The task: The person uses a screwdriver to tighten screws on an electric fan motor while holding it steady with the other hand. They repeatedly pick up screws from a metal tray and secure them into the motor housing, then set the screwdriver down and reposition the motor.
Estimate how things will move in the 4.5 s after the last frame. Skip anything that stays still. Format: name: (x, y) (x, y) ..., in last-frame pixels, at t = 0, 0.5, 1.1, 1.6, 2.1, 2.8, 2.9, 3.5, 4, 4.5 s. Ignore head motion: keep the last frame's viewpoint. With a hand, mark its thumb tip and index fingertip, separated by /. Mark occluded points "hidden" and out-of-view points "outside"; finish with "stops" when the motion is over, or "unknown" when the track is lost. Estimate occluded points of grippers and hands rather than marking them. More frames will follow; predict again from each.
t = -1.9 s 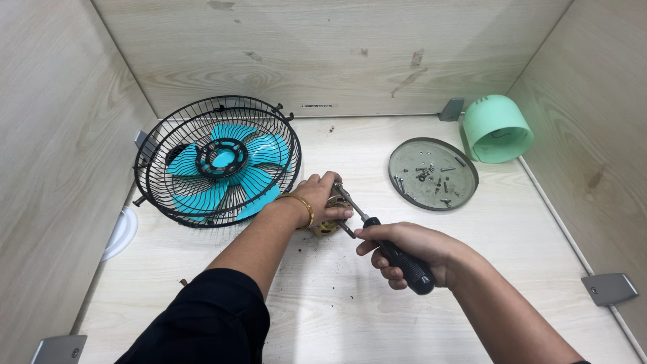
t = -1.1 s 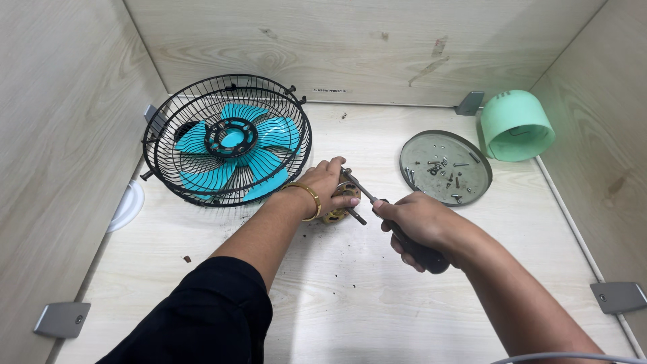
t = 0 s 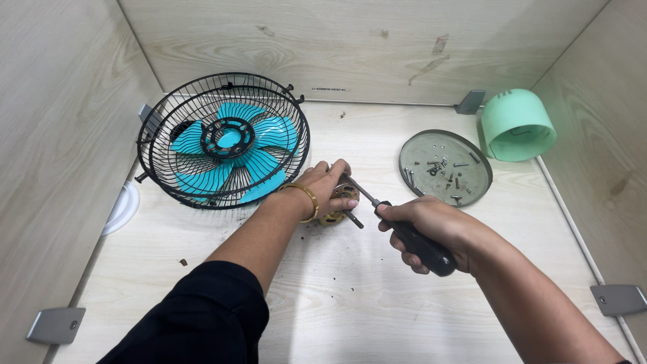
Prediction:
black-handled screwdriver: (397, 223) (396, 226) (424, 232) (423, 235) stops
metal fan motor with shaft: (338, 200) (336, 200) (335, 195) (330, 202) (357, 191) (358, 213) (354, 218) (347, 207) (359, 194) (347, 198)
left hand: (361, 205)/(348, 177) (358, 208)/(347, 178) (357, 198)/(343, 175) (349, 207)/(317, 148) (363, 187)/(339, 150) (350, 247)/(350, 189) (355, 255)/(351, 197) (342, 242)/(342, 187) (382, 199)/(347, 160) (443, 173)/(448, 163)
right hand: (382, 206)/(383, 229) (385, 207)/(384, 229) (411, 224)/(408, 235) (410, 245)/(425, 228) (378, 203)/(382, 177) (363, 239)/(359, 190) (362, 245)/(352, 193) (408, 207)/(409, 196) (441, 204)/(444, 200) (472, 177)/(472, 172)

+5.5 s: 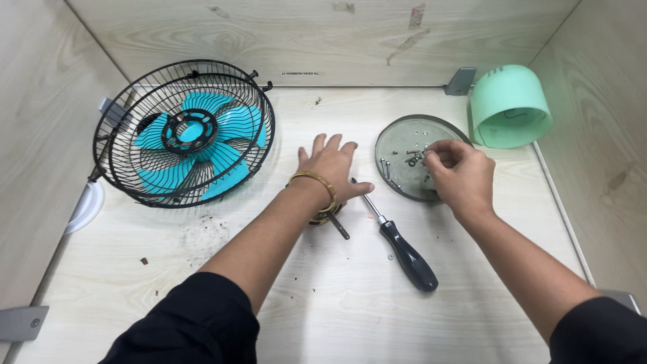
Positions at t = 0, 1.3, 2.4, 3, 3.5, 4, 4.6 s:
metal fan motor with shaft: (325, 205) (307, 184) (301, 178) (300, 179) (304, 178) (322, 192) (320, 190)
long silver bolt: (427, 152) (286, 188) hidden hidden hidden hidden hidden
left hand: (371, 192)/(352, 146) (302, 209)/(283, 155) (299, 201)/(288, 162) (304, 196)/(284, 153) (278, 158)/(289, 156) (316, 179)/(308, 167) (334, 208)/(316, 169)
right hand: (430, 156)/(430, 154) (299, 202)/(294, 194) (291, 186)/(289, 180) (287, 167)/(288, 150) (285, 162)/(287, 143) (329, 157)/(345, 170) (329, 168)/(327, 186)

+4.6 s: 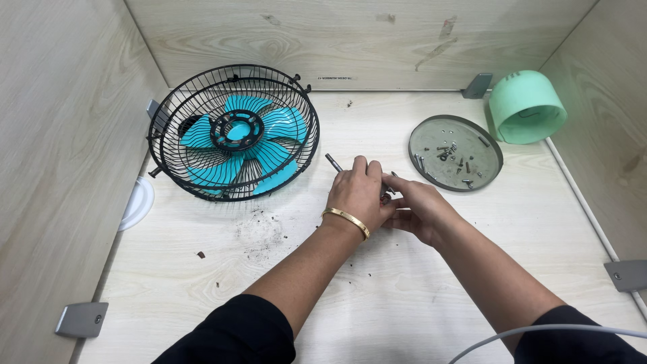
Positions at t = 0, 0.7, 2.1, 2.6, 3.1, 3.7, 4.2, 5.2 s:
metal fan motor with shaft: (376, 198) (367, 186) stops
left hand: (393, 212)/(374, 180) (389, 193)/(372, 168) (398, 192)/(373, 172) (384, 201)/(368, 169) (382, 192)/(365, 170) (374, 206)/(362, 168) stops
right hand: (388, 177)/(382, 195) (420, 200)/(414, 201) (479, 187)/(487, 185) (480, 171)/(482, 164) (391, 174)/(389, 177) (386, 171)/(385, 172) (385, 169)/(387, 164) (387, 169)/(380, 174)

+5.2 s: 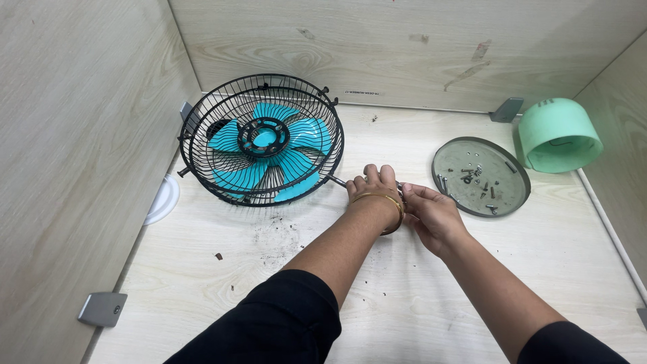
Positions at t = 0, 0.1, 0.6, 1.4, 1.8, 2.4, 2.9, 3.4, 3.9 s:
left hand: (391, 218)/(382, 182) (400, 218)/(383, 183) (390, 218)/(380, 180) (400, 216)/(381, 182) (404, 222)/(381, 185) (410, 217)/(381, 186) (398, 223)/(379, 185) stops

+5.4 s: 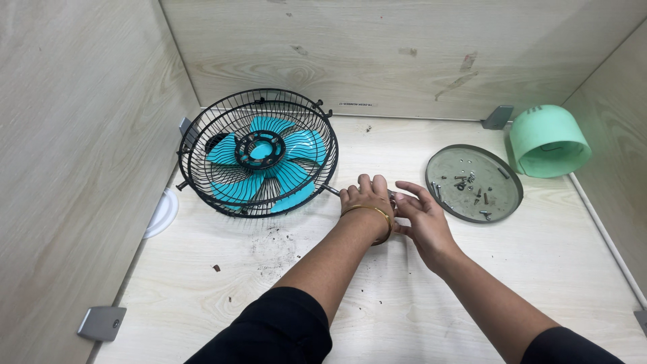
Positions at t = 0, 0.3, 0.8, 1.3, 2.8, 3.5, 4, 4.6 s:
left hand: (395, 228)/(376, 191) (389, 241)/(377, 189) (395, 244)/(381, 196) stops
right hand: (399, 195)/(395, 189) (397, 207)/(399, 203) (404, 200)/(402, 205) (402, 202)/(402, 207) (397, 204)/(400, 203) (398, 200)/(394, 204) (399, 201)/(397, 204) (398, 206)/(402, 204)

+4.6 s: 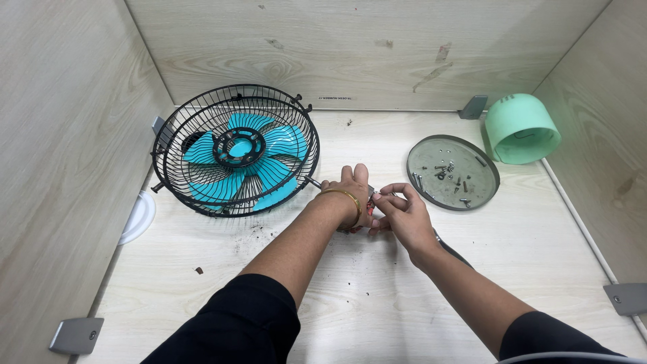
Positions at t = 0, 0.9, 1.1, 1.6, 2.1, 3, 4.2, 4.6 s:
right hand: (378, 196)/(382, 194) (379, 189)/(377, 192) (376, 193)/(376, 193) (376, 195)/(377, 194) (377, 193)/(375, 195) (377, 192)/(375, 192) (365, 201)/(378, 192) (365, 201)/(377, 194)

